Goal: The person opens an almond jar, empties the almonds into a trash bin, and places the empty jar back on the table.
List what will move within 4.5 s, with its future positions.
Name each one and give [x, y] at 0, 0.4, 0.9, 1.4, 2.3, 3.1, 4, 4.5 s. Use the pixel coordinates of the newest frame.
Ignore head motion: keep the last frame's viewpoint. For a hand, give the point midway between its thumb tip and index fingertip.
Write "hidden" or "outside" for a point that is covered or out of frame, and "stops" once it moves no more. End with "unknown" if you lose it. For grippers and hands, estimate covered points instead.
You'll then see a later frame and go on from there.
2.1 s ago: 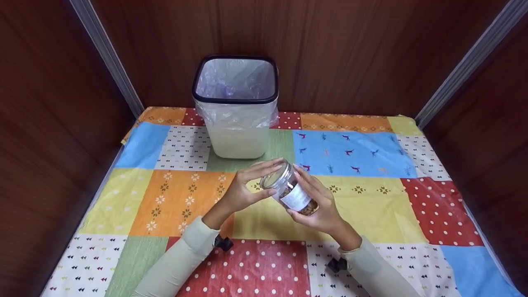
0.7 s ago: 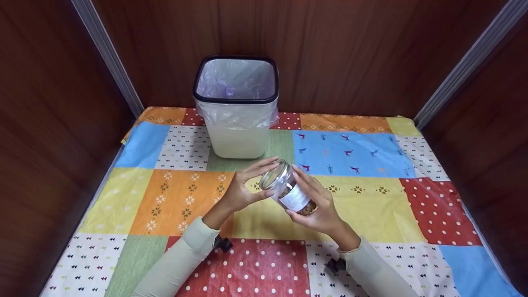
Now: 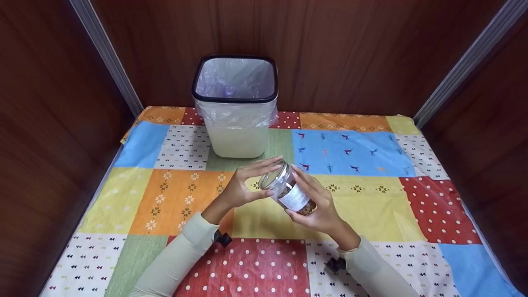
clear round jar lid: [273, 174] [273, 174] [273, 174] [270, 171] [265, 171] [255, 166] [249, 166] [249, 165]
left hand: [282, 176] [281, 177] [283, 174] [280, 173] [272, 170] [259, 163] [250, 152] [248, 152]

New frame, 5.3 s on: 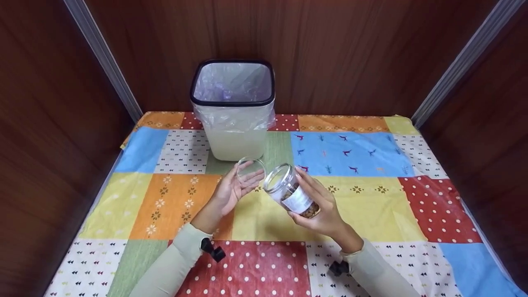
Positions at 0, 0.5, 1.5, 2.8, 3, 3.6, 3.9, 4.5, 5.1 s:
clear round jar lid: [251, 172] [252, 176] [253, 182] [251, 189] [250, 191] stops
left hand: [249, 160] [252, 163] [251, 170] [250, 175] [249, 176] [246, 175] [244, 176] [242, 176] [215, 149]

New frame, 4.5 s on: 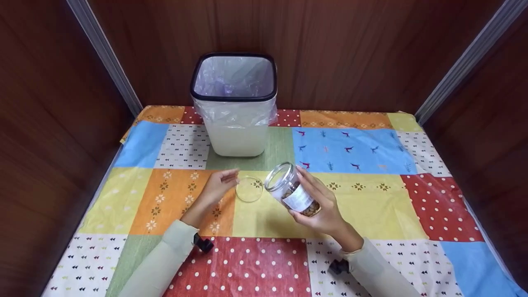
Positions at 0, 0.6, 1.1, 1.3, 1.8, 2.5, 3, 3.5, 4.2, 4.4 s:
clear almond jar with white label: [293, 190] [293, 189] [293, 190] [293, 190] [292, 190] [292, 189] [293, 189] [292, 184] [300, 158] [301, 148]
left hand: [243, 172] [215, 145] [194, 118] [187, 105] [189, 86] [202, 69] stops
right hand: [299, 191] [299, 191] [300, 192] [300, 191] [299, 192] [298, 191] [298, 191] [298, 186] [305, 160] [306, 151]

